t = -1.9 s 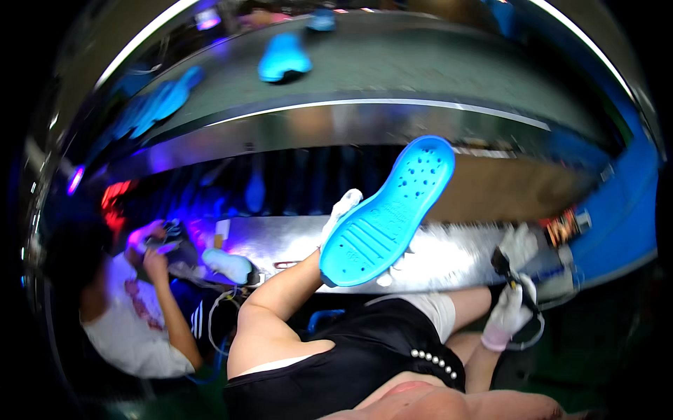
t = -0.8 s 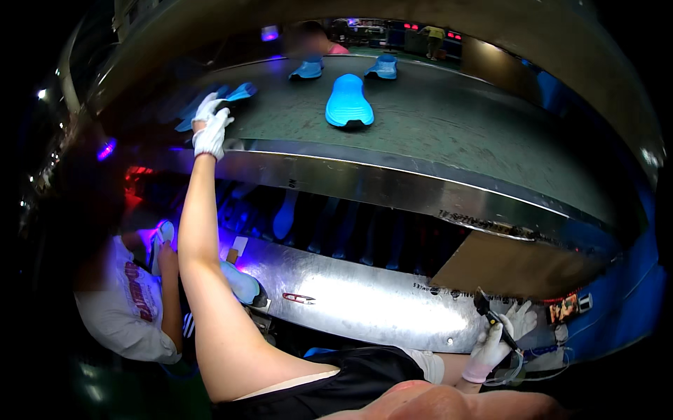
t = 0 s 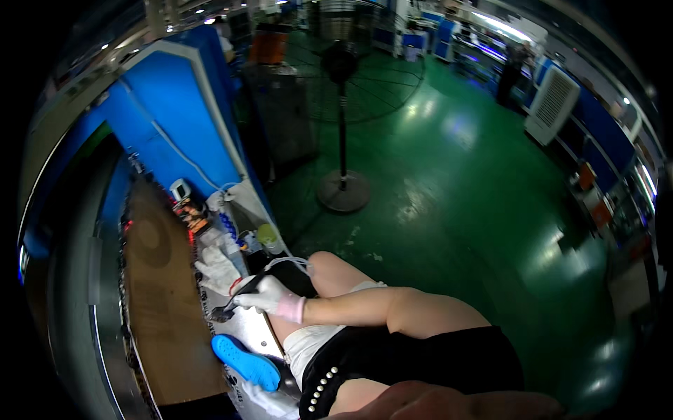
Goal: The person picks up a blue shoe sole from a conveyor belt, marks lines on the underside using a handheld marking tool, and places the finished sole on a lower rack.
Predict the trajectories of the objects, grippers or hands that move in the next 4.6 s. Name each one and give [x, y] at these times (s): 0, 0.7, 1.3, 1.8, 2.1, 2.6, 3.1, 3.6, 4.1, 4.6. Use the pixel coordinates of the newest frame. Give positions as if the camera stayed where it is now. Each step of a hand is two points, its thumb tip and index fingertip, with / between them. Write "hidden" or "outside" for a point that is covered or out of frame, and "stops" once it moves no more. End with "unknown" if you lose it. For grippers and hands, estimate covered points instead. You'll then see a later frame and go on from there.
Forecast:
blue shoe sole: [245, 362] [232, 335] [243, 321] [231, 328] [229, 329] [216, 327] [250, 325] [237, 322] [225, 323] [197, 335]
black brush tool with tube: [240, 299] [247, 298] [240, 337] [248, 354] [255, 358] [268, 365] [271, 365] [267, 355] [266, 339] [258, 320]
left hand: [262, 379]/[257, 375] [224, 356]/[233, 332] [238, 354]/[238, 325] [221, 361]/[221, 328] [217, 366]/[227, 329] [196, 358]/[216, 321] [206, 334]/[230, 325] [217, 353]/[204, 326] [185, 338]/[187, 323] [175, 385]/[171, 373]
right hand: [240, 300]/[237, 296] [240, 307]/[249, 307] [238, 340]/[231, 332] [249, 358]/[241, 352] [258, 363]/[249, 356] [269, 373]/[255, 366] [280, 364]/[265, 367] [276, 355]/[261, 359] [272, 341]/[257, 342] [263, 335]/[248, 324]

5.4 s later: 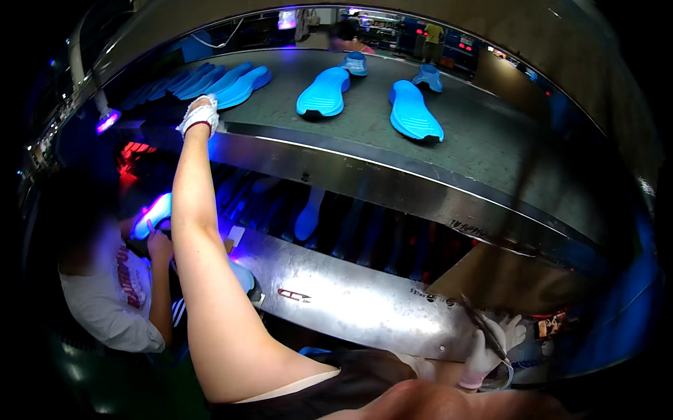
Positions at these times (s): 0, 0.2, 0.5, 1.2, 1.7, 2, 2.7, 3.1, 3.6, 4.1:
blue shoe sole: [238, 88] [228, 83] [322, 81] [444, 332] [458, 335] [468, 330] [468, 324] [484, 326] [479, 357] [482, 347]
black brush tool with tube: [485, 329] [488, 332] [511, 348] [497, 377] [480, 361] [466, 362] [461, 364] [457, 371] [447, 376] [470, 379]
left hand: [211, 102]/[211, 99] [225, 97]/[221, 89] [328, 123]/[318, 106] [429, 306]/[436, 321] [447, 321]/[462, 348] [457, 320]/[474, 331] [454, 314]/[467, 333] [473, 304]/[488, 335] [480, 335]/[486, 335] [464, 333]/[496, 327]
right hand: [478, 334]/[489, 323] [479, 334]/[488, 322] [509, 349]/[517, 342] [501, 375]/[498, 371] [481, 361]/[480, 360] [460, 359]/[469, 357] [458, 362]/[467, 359] [447, 366]/[460, 361] [440, 379]/[449, 369] [461, 383]/[471, 369]

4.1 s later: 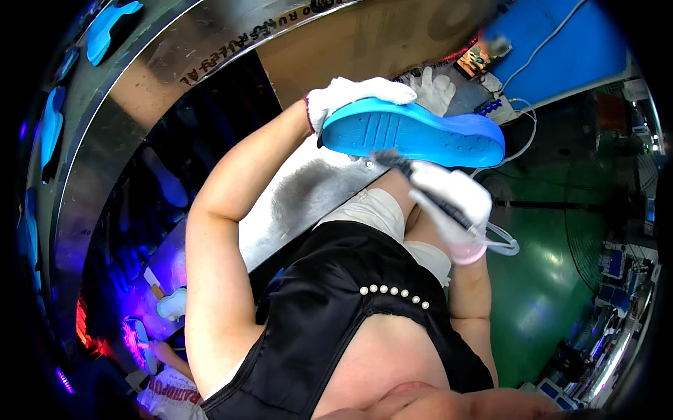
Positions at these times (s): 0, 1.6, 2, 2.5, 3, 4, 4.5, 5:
blue shoe sole: [412, 134] hidden [32, 223] hidden hidden hidden hidden hidden
blue shoe sole: hidden hidden hidden hidden [336, 83] [396, 135] [405, 136] [391, 129]
black brush tool with tube: [426, 190] [420, 115] [391, 93] [413, 89] [473, 147] [428, 151] [442, 145] [429, 159]
right hand: [420, 199]/[415, 179] [418, 131]/[421, 108] [388, 109]/[387, 87] [415, 89]/[413, 76] [474, 151]/[474, 141] [416, 146]/[424, 142] [433, 148]/[442, 141] [419, 162]/[427, 155]

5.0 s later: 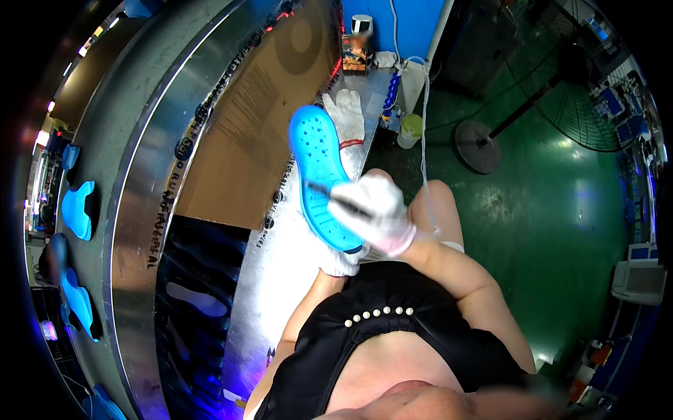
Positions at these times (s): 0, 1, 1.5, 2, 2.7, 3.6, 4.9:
blue shoe sole: [325, 178] [332, 180] [330, 185] [333, 175] [355, 180] [239, 228] [98, 378]
black brush tool with tube: [342, 203] [346, 231] [346, 231] [369, 228] [376, 248] [418, 196] [318, 209]
left hand: [334, 206]/[345, 195] [276, 190]/[321, 177] [287, 173]/[325, 175] [299, 155]/[332, 170] [316, 178]/[326, 166] [193, 314]/[208, 273] outside
right hand: [337, 210]/[338, 202] [339, 244]/[334, 230] [330, 246]/[323, 235] [343, 239]/[338, 230] [374, 248]/[367, 240] [422, 209]/[417, 182] [323, 218]/[314, 203]

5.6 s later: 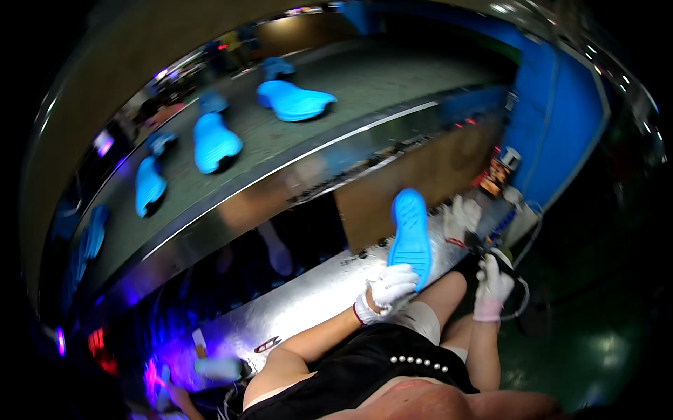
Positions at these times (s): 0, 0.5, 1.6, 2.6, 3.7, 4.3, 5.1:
blue shoe sole: [409, 239] [401, 261] [426, 259] [444, 250] [427, 248] [398, 227] [160, 174]
black brush tool with tube: [486, 255] [471, 264] [443, 273] [435, 292] [431, 296] [440, 271] [407, 241]
left hand: [411, 293]/[414, 287] [383, 253]/[414, 263] [411, 262]/[433, 262] [411, 225]/[442, 240] [394, 256]/[417, 225] [371, 208]/[385, 214] [110, 203]/[102, 197]
right hand: [490, 256]/[493, 249] [470, 263]/[470, 258] [438, 275]/[443, 268] [421, 300]/[425, 287] [432, 299]/[428, 288] [438, 280]/[435, 269] [406, 249]/[405, 231]

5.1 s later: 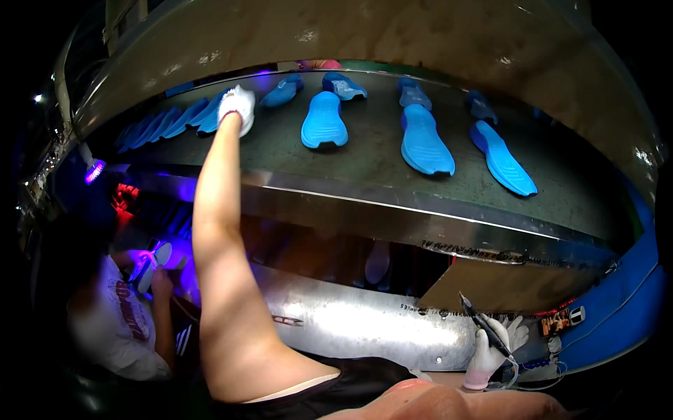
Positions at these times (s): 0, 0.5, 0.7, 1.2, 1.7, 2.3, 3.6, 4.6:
blue shoe sole: [216, 115] [221, 105] [246, 106] [470, 330] [450, 331] [461, 340] [468, 325] [470, 361]
black brush tool with tube: [486, 328] [492, 324] [501, 337] [512, 379] [493, 374] [455, 365] [433, 367] [441, 376]
left hand: [254, 99]/[246, 87] [224, 114]/[221, 112] [248, 108]/[245, 103] [431, 376]/[435, 374] [436, 314]/[452, 339] [438, 329]/[459, 342] [440, 307]/[467, 335] [472, 326]/[476, 345]
right hand: [480, 333]/[490, 320] [488, 328]/[495, 317] [498, 341]/[504, 333] [513, 383]/[517, 377] [493, 373]/[497, 368] [451, 363]/[458, 361] [425, 366]/[436, 362] [434, 374]/[441, 366]

